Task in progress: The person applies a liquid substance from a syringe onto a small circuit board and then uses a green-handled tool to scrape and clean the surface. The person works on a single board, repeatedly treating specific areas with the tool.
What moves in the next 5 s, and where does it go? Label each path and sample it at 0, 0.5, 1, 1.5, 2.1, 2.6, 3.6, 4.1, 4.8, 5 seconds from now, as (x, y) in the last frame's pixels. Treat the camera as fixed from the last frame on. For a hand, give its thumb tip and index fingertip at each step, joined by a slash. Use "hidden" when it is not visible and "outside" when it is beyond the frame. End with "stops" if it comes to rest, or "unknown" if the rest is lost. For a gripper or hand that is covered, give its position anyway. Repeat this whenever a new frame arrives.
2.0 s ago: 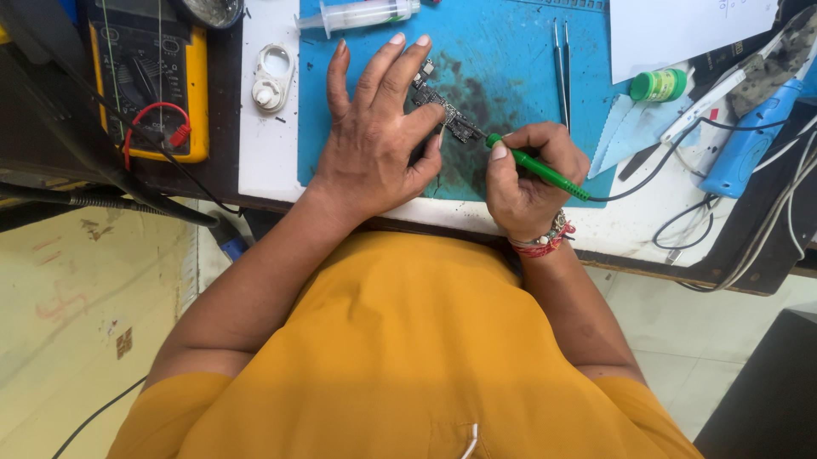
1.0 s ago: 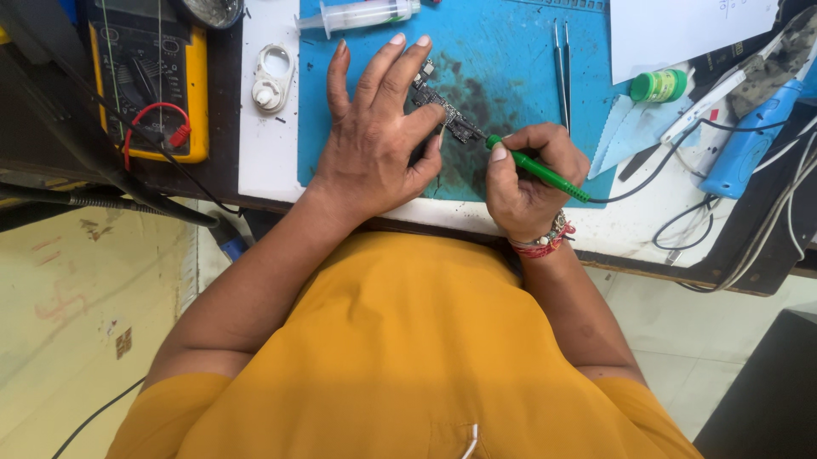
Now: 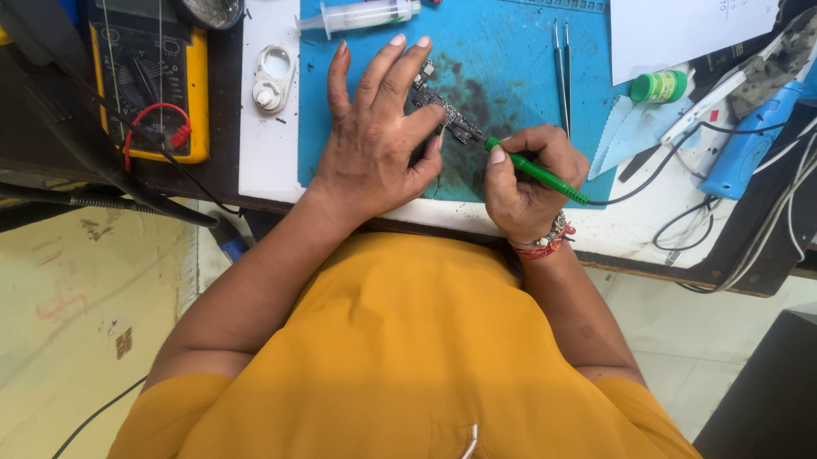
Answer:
left hand: (432, 139)/(430, 128) (432, 139)/(430, 127) (434, 140)/(431, 127) (435, 139)/(433, 127) (434, 140)/(431, 128) (432, 140)/(430, 127) (433, 140)/(430, 127) (433, 140)/(431, 127) (433, 141)/(430, 128) (436, 141)/(439, 109)
right hand: (502, 146)/(512, 147) (501, 148)/(510, 149) (501, 148)/(511, 150) (501, 148)/(510, 149) (503, 146)/(512, 147) (505, 145)/(512, 146) (505, 142)/(514, 145) (507, 141)/(516, 144) (507, 143)/(516, 144) (518, 136)/(529, 138)

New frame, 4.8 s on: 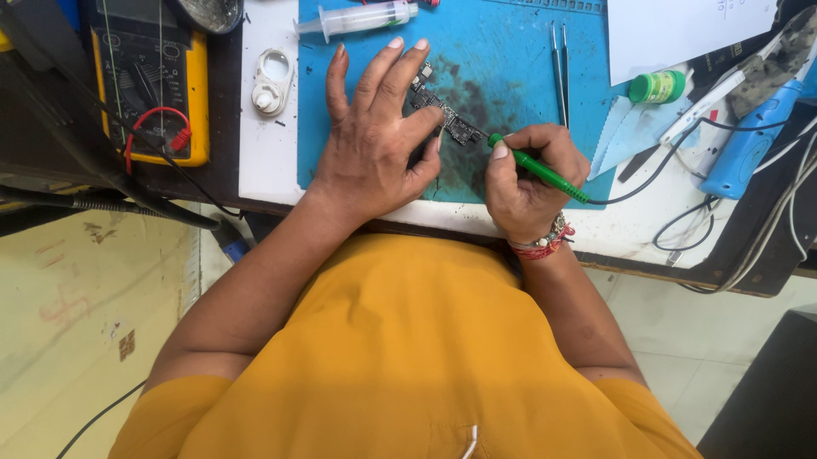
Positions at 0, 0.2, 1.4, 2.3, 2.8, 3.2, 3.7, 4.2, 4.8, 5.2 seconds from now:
green-handled soldering tool: (527, 163) (536, 158) (541, 131) (538, 142) (540, 169) stops
small circuit board: (442, 112) (445, 113) (470, 134) (472, 139) (470, 138) (470, 138) (470, 136) (468, 136) hidden hidden
left hand: (432, 141)/(429, 128) (434, 141)/(437, 109) (448, 175)/(445, 158) (434, 143)/(437, 113) (444, 151)/(444, 129) stops
right hand: (505, 142)/(514, 143) (516, 136)/(527, 137) (519, 115)/(533, 90) (516, 128)/(529, 99) (524, 146)/(527, 146) (525, 142)/(530, 145) (518, 145)/(523, 148) stops

